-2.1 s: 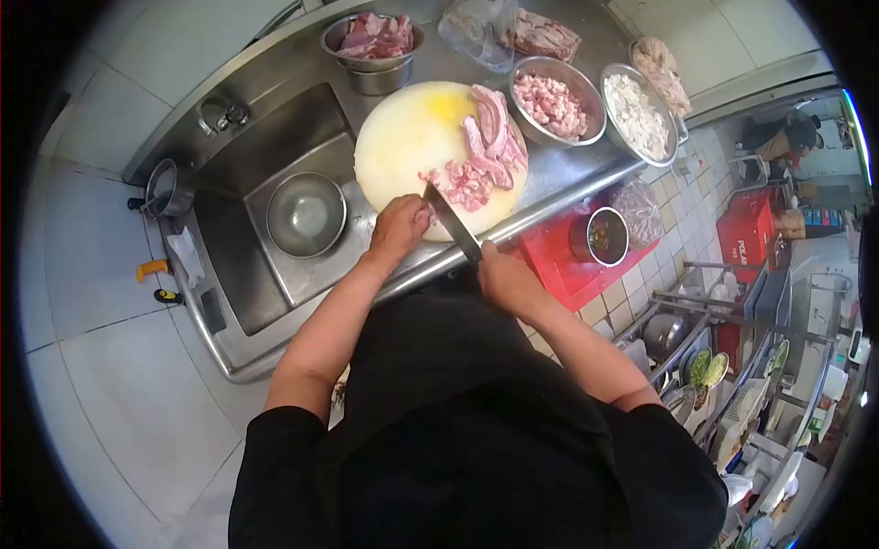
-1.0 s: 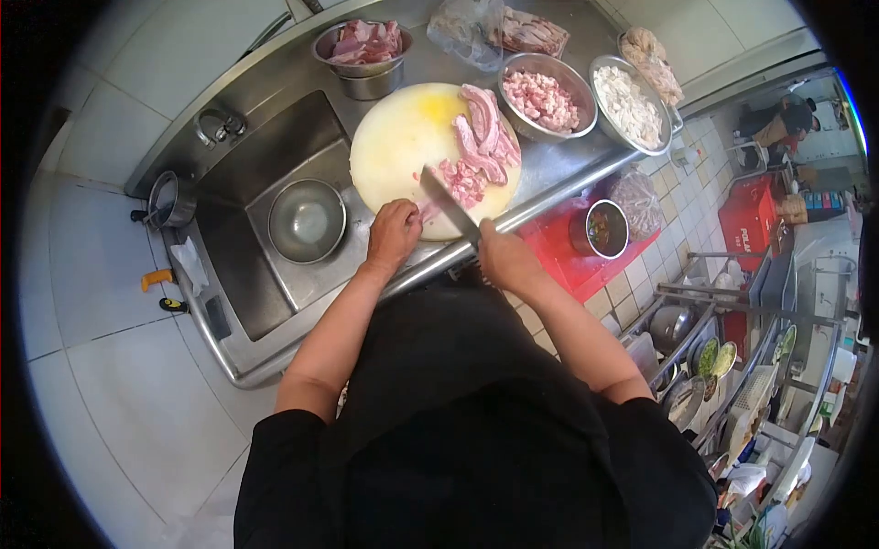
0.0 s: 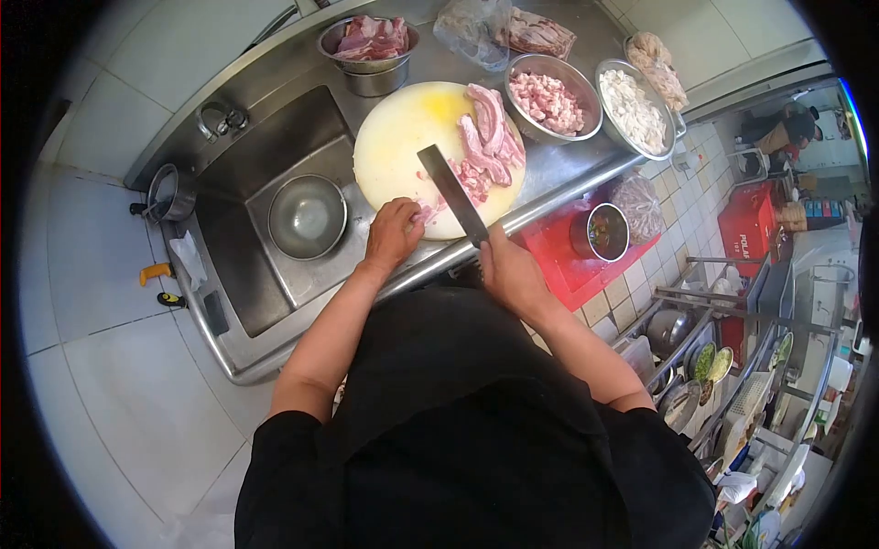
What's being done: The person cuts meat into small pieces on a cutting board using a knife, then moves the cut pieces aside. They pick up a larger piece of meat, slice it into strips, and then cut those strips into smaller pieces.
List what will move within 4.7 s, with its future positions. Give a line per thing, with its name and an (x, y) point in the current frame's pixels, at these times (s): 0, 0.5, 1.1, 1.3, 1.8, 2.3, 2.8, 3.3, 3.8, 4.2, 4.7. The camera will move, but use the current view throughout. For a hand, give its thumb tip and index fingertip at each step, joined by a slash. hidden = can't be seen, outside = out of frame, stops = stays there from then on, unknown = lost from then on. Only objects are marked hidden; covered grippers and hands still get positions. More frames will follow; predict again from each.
steel cleaver: (455, 196) (447, 208) (426, 200) (446, 219) (457, 231) (435, 209) (415, 192) (417, 192) (436, 213) (435, 208) (459, 212)
right hand: (487, 249)/(495, 242) (486, 251)/(488, 244) (466, 238)/(467, 230) (484, 257)/(484, 247) (493, 266)/(498, 258) (471, 247)/(478, 241) (456, 232)/(456, 222) (454, 236)/(455, 223) (474, 257)/(472, 246) (470, 248)/(471, 241) (487, 254)/(496, 246)

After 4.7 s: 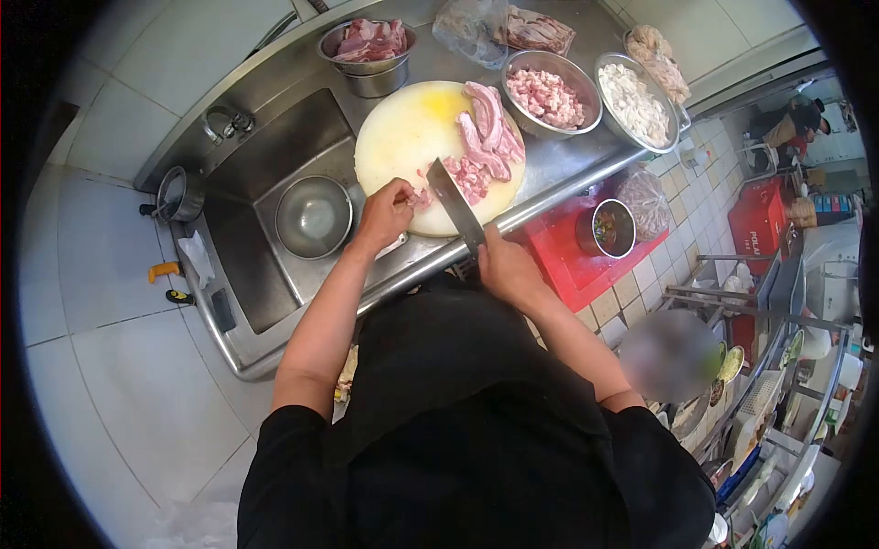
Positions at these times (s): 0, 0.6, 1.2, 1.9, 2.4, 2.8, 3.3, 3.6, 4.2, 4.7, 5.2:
steel cleaver: (456, 207) (418, 184) (432, 191) (456, 210) (464, 214) (439, 206) (438, 213) (435, 188) (479, 180) (555, 197) (556, 200)
short strip of raw pork: (416, 200) (412, 198) (423, 198) (435, 203) (417, 207) (415, 212) (412, 212) (411, 211) hidden hidden hidden
heap of diced pork: (467, 178) (467, 178) (467, 178) (467, 178) (463, 174) (456, 178) (456, 178) (456, 178) (441, 180) (477, 178) (450, 146)
left hand: (414, 207)/(415, 196) (419, 203)/(417, 191) (432, 200)/(425, 191) (443, 209)/(437, 200) (418, 212)/(418, 201) (407, 222)/(411, 211) (413, 214)/(410, 213) (408, 217)/(405, 215) (433, 216)/(417, 183) (476, 193)/(475, 173) (421, 128)/(426, 134)
right hand: (485, 248)/(494, 240) (459, 224)/(458, 216) (467, 230)/(467, 222) (490, 253)/(490, 245) (495, 251)/(503, 242) (473, 247)/(481, 240) (475, 251)/(481, 244) (472, 239)/(481, 237) (503, 228)/(512, 222) (564, 239)/(567, 236) (574, 239)/(578, 238)

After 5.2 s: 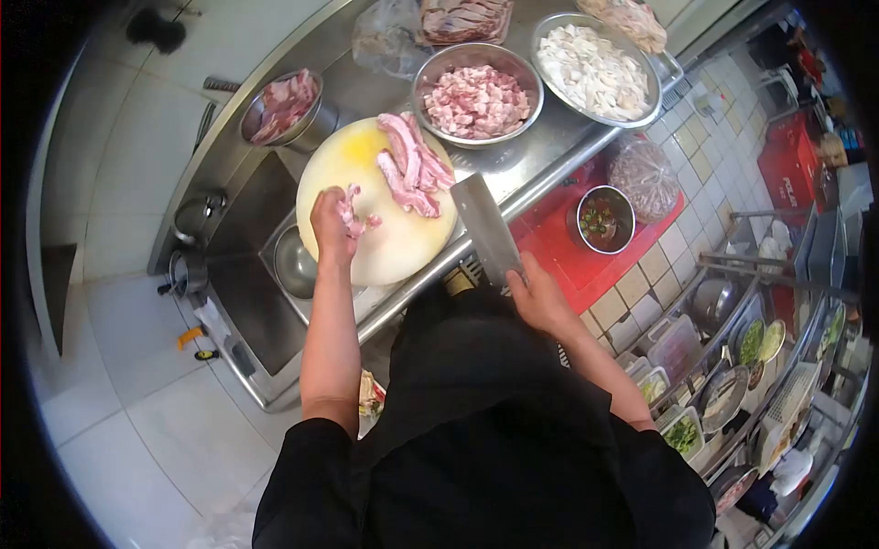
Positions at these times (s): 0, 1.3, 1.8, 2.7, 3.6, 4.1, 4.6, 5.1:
steel cleaver: (488, 229) (438, 248) (458, 193) (390, 221) (384, 216) (411, 231) (372, 222) (366, 212)
heap of diced pork: (352, 211) (429, 91) hidden hidden hidden hidden hidden hidden
long strip of pork belly: (401, 189) (401, 189) (402, 192) (356, 249) (360, 250) (349, 249) stops
left hand: (336, 188)/(343, 193) (435, 84)/(432, 67) (399, 182)/(398, 165) (391, 252)/(389, 232) (403, 245)/(400, 232) (385, 238)/(381, 226) stops
right hand: (513, 272)/(523, 267) (457, 303)/(467, 293) (463, 247)/(466, 243) (426, 269)/(431, 258) (427, 264)/(427, 253) (451, 282)/(453, 273) (420, 270)/(420, 257) (413, 257)/(412, 247)

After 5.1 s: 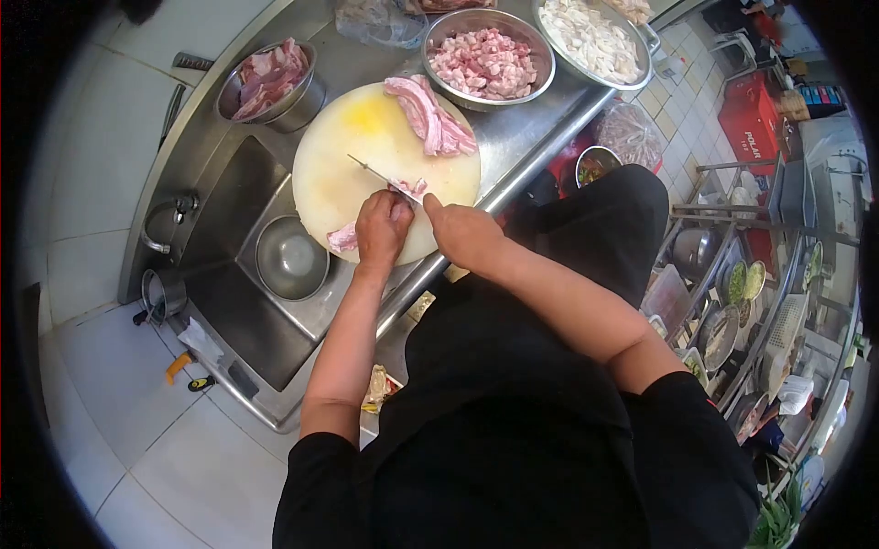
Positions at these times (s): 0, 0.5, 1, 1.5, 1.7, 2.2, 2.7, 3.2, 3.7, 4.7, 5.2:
steel cleaver: (387, 181) (430, 208) (449, 193) (409, 200) (420, 207) (410, 201) (412, 203) (424, 200) (399, 199) (431, 205) (424, 214)
left hand: (410, 209)/(401, 200) (415, 215)/(409, 198) (404, 209)/(396, 198) (406, 213)/(400, 203) (407, 214)/(402, 202) (406, 213)/(399, 203) (404, 214)/(397, 205) (397, 217)/(389, 198) (403, 216)/(398, 206) (399, 230)/(395, 215) (385, 239)/(380, 216)
right hand: (447, 225)/(443, 214) (482, 259)/(480, 244) (495, 245)/(494, 232) (467, 247)/(465, 235) (477, 253)/(475, 242) (464, 249)/(463, 236) (464, 249)/(463, 236) (480, 250)/(479, 237) (455, 246)/(452, 230) (476, 246)/(482, 235) (481, 250)/(480, 238)

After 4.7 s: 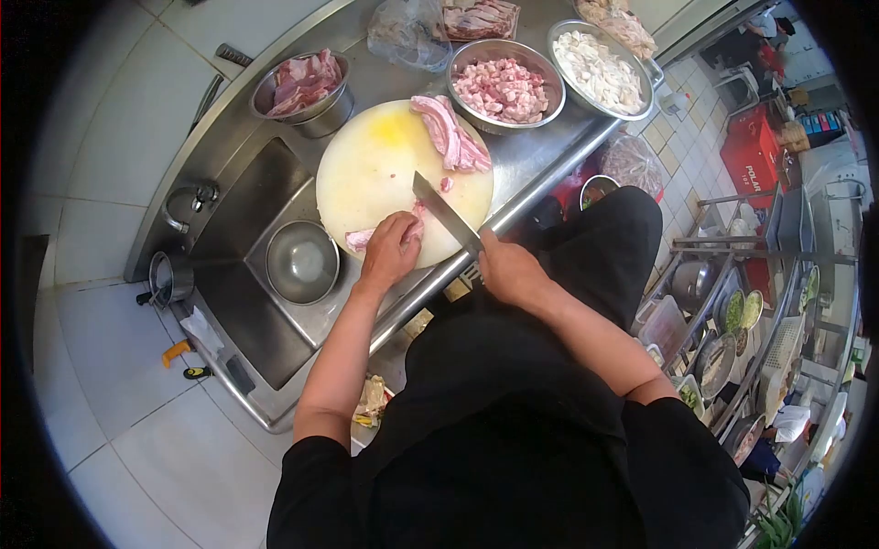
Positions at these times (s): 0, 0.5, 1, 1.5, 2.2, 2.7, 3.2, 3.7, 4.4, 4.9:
steel cleaver: (446, 214) (439, 222) (457, 195) (419, 189) (421, 191) (433, 208) (447, 187) (430, 217) (412, 198) (452, 210)
long strip of pork belly: (383, 235) (386, 233) (405, 233) (404, 234) (403, 233) (405, 232) (408, 230) (406, 236) (406, 237) (406, 229)
left hand: (415, 236)/(412, 222) (400, 244)/(397, 222) (413, 237)/(407, 211) (435, 221)/(432, 205) (428, 216)/(426, 206) (426, 220)/(422, 211) (421, 233)/(416, 218) (426, 231)/(422, 218) (428, 231)/(425, 218) (418, 230)/(416, 218)
right hand: (486, 255)/(492, 246) (490, 260)/(489, 248) (493, 241)/(500, 234) (465, 229)/(466, 219) (462, 234)/(463, 222) (476, 254)/(475, 240) (493, 244)/(496, 236) (481, 266)/(479, 251) (461, 247)/(460, 232) (493, 257)/(496, 245)

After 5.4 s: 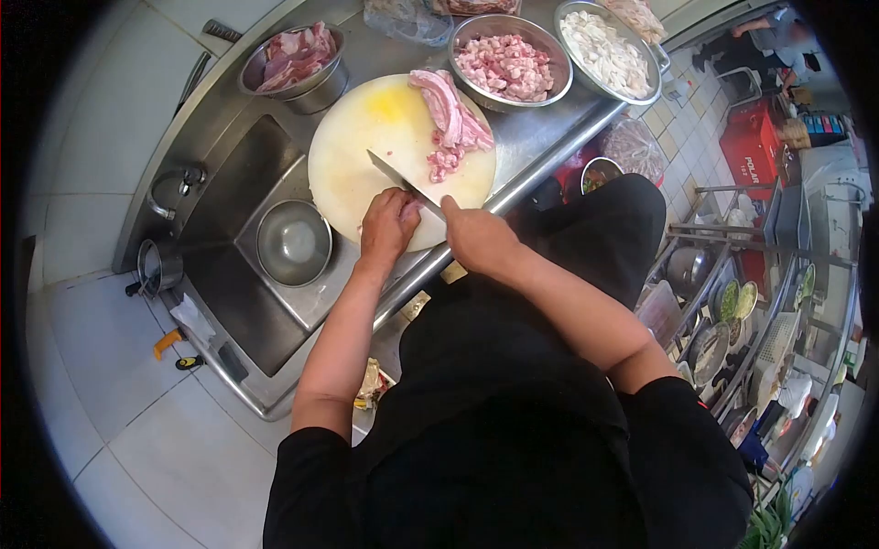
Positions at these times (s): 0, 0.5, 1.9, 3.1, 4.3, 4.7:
steel cleaver: (407, 185) (402, 182) (421, 206) (450, 190) (414, 206) (449, 192)
right hand: (458, 228)/(457, 216) (450, 226)/(450, 217) (477, 251)/(475, 238) (493, 235)/(498, 226) (468, 251)/(466, 239) (491, 237)/(498, 228)

